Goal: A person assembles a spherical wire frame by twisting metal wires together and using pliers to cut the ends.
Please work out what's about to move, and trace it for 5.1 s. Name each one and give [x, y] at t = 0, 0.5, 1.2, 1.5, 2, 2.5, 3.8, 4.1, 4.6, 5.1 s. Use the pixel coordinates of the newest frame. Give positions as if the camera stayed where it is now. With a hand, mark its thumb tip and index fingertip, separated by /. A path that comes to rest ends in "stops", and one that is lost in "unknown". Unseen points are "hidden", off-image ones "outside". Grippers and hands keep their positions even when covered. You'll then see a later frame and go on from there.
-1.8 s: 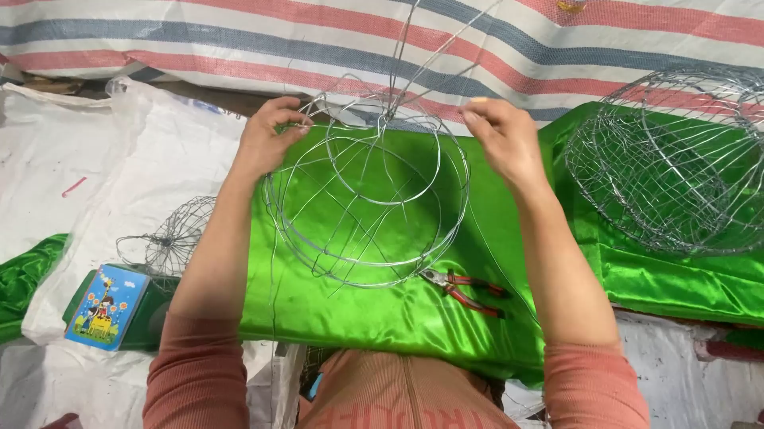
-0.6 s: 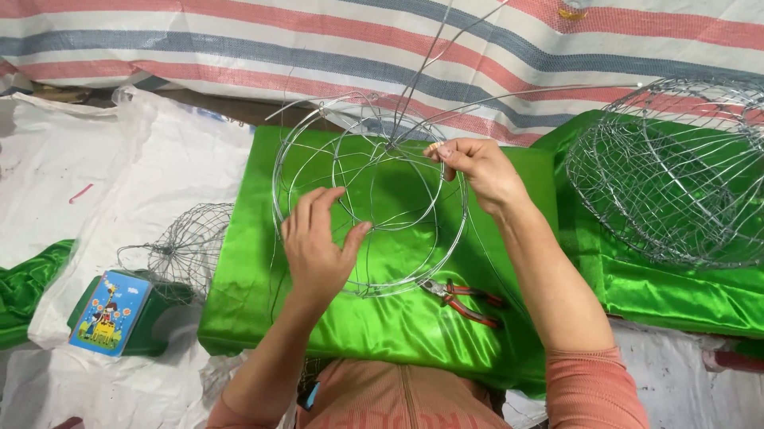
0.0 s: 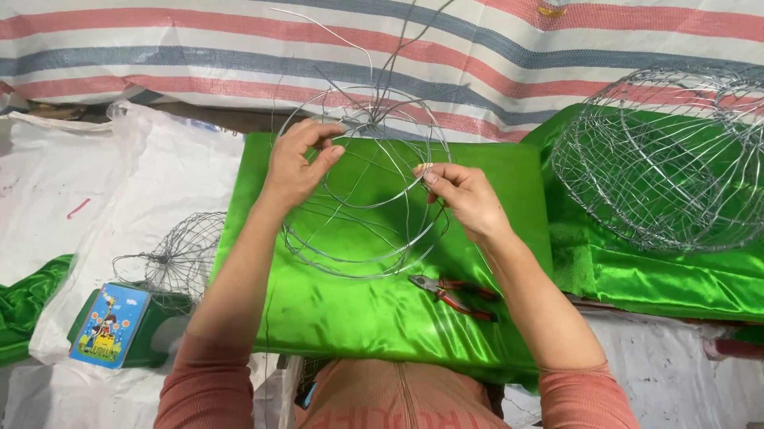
open spherical wire frame with rings: [364, 179] [351, 181] [352, 183] [347, 183] [339, 186] [351, 182] stops
left hand: [340, 146]/[343, 132] [357, 223]/[344, 187] [347, 209]/[338, 185] [342, 201]/[331, 183] [318, 201]/[300, 168] [320, 198]/[285, 154] [312, 165]/[285, 130] [313, 165]/[309, 141] [305, 158]/[308, 133] [312, 138]/[324, 120]
right hand: [424, 172]/[418, 180] [414, 187]/[411, 171] [349, 206]/[350, 199] [353, 199]/[340, 194] [398, 195]/[382, 182] [420, 196]/[428, 173] [380, 197]/[395, 150] [433, 162]/[429, 162] [407, 163]/[417, 149] [404, 209]/[409, 184]

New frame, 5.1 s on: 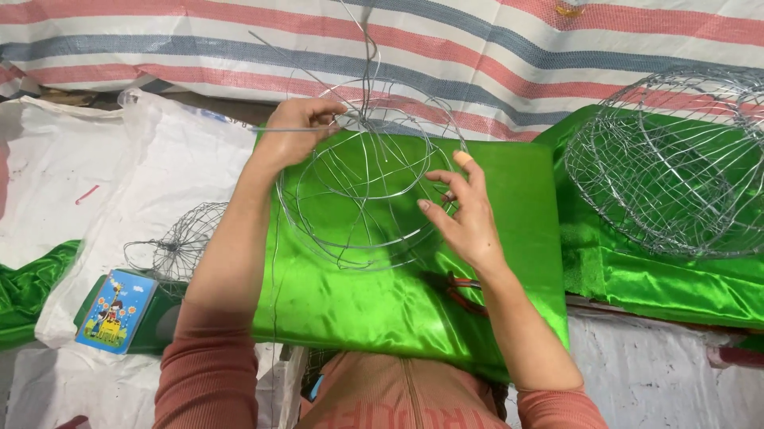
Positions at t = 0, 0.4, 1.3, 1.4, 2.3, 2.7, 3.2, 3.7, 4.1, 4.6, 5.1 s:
left hand: [332, 129]/[344, 111] [334, 188]/[337, 175] [376, 185]/[372, 179] [369, 184]/[371, 174] [359, 185]/[362, 151] [363, 184]/[372, 153] [382, 185]/[386, 157] [397, 193]/[388, 193] [392, 192]/[392, 188] [329, 194]/[315, 168] [378, 200]/[360, 166]
right hand: [422, 203]/[429, 178] [435, 195]/[440, 181] [404, 201]/[407, 189] [400, 201]/[405, 190] [442, 163]/[440, 151] [425, 166]/[410, 168] [434, 153]/[425, 164] [434, 171]/[447, 153] [411, 179]/[416, 189] [415, 180]/[425, 185] [388, 186]/[393, 184]

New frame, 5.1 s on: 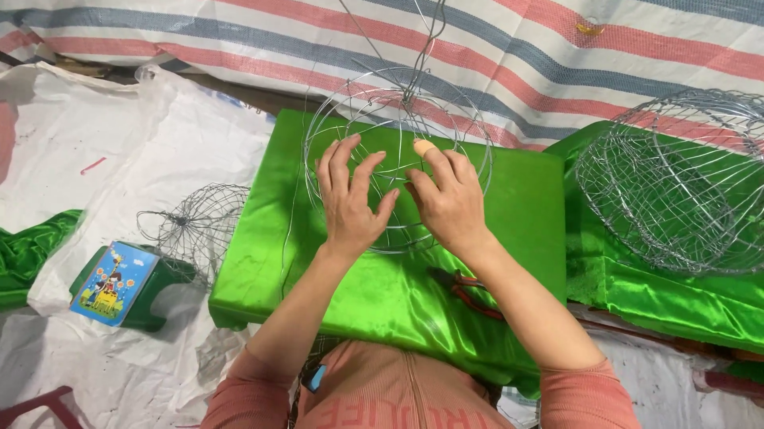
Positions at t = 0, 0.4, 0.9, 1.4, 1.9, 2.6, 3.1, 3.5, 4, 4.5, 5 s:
open spherical wire frame with rings: [398, 160] [396, 163] [405, 165] [411, 164] [424, 162] [415, 173] [413, 174] [417, 173] [415, 176] [400, 165] [398, 163]
left hand: [395, 188]/[383, 153] [379, 184]/[381, 142] [403, 169]/[396, 159] [387, 162]/[388, 156] [390, 183]/[392, 173] [408, 194]/[405, 199] [409, 198]/[402, 205] [412, 199]/[410, 173] [335, 174]/[319, 152] [289, 131]/[304, 125] [302, 216]/[278, 201]
right hand: [408, 174]/[414, 173] [394, 186]/[411, 194] [397, 178]/[413, 191] [387, 184]/[409, 195] [407, 183]/[430, 186] [420, 191]/[425, 194] [409, 197]/[415, 198] [491, 186]/[490, 172] [510, 155]/[514, 142] [503, 166]/[493, 160] [513, 189]/[517, 174]

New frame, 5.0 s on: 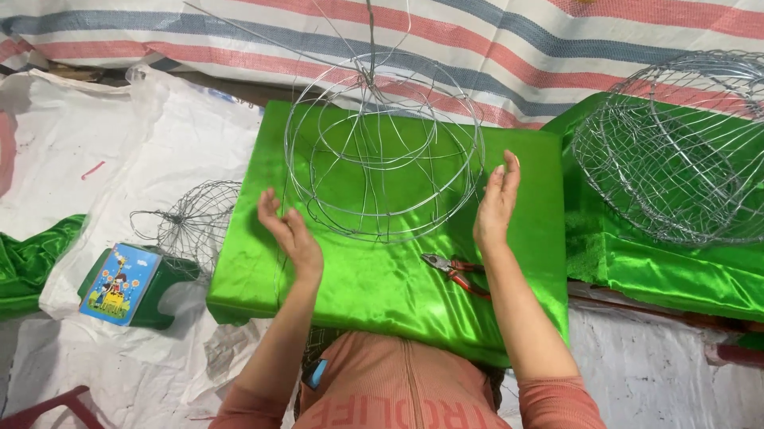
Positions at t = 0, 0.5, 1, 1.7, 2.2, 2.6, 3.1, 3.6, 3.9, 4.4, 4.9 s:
open spherical wire frame with rings: [384, 147] [370, 145] [368, 150] [388, 140] [384, 142] [387, 143] [386, 141] [400, 145] [405, 144] [402, 138] [393, 152]
left hand: [288, 207]/[264, 192] [292, 181]/[286, 160] [292, 166]/[272, 150] [313, 148]/[293, 139] [303, 198]/[286, 188] [332, 224]/[341, 212] [339, 223]/[345, 225] [352, 218]/[348, 222] [357, 216]/[355, 219] [349, 214]/[349, 208] [333, 231]/[339, 238]
right hand: [504, 167]/[508, 152] [459, 206]/[440, 205] [496, 119]/[465, 113] [474, 122]/[453, 113] [491, 176]/[492, 160] [466, 198]/[463, 184] [466, 133]/[484, 94] [507, 117]/[480, 80] [512, 114]/[485, 75] [500, 109]/[477, 74] [479, 110]/[471, 87]

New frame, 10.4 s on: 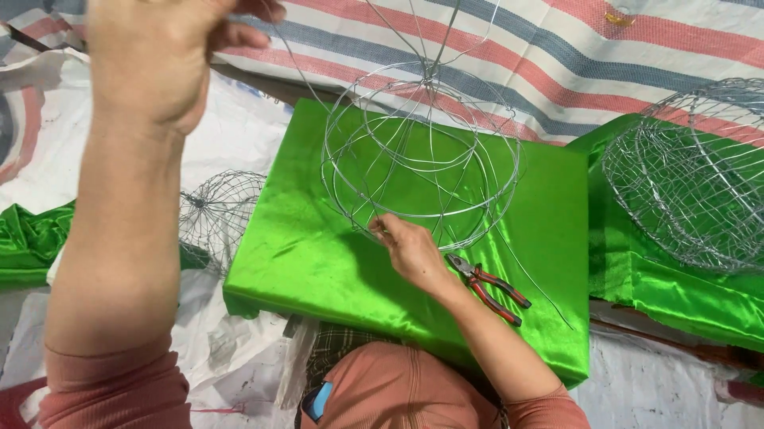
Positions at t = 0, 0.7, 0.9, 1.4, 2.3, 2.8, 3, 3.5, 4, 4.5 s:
open spherical wire frame with rings: [423, 153] [419, 157] [420, 156] [440, 145] [474, 52] [464, 80] [466, 92] [460, 102] [455, 106] [454, 108]
long thin wire strand: [328, 117] [330, 119] [331, 113] [474, 170] [513, 182] [484, 218] hidden hidden hidden hidden
left hand: outside [308, 40]/[311, 31] [307, 36]/[314, 24] [373, 123]/[298, 56] [479, 50]/outside [464, 138]/[471, 126] [457, 150]/[469, 145] [449, 174]/[441, 153] [441, 187]/[430, 172] [428, 195]/[423, 186]
right hand: [379, 231]/[375, 227] [387, 275]/[388, 256] [378, 264]/[376, 252] [441, 235]/[430, 225] [565, 350]/[562, 333] [588, 362]/[598, 334] [496, 238]/[492, 221] [459, 200]/[448, 188] [439, 201]/[435, 192] [442, 185]/[429, 199]

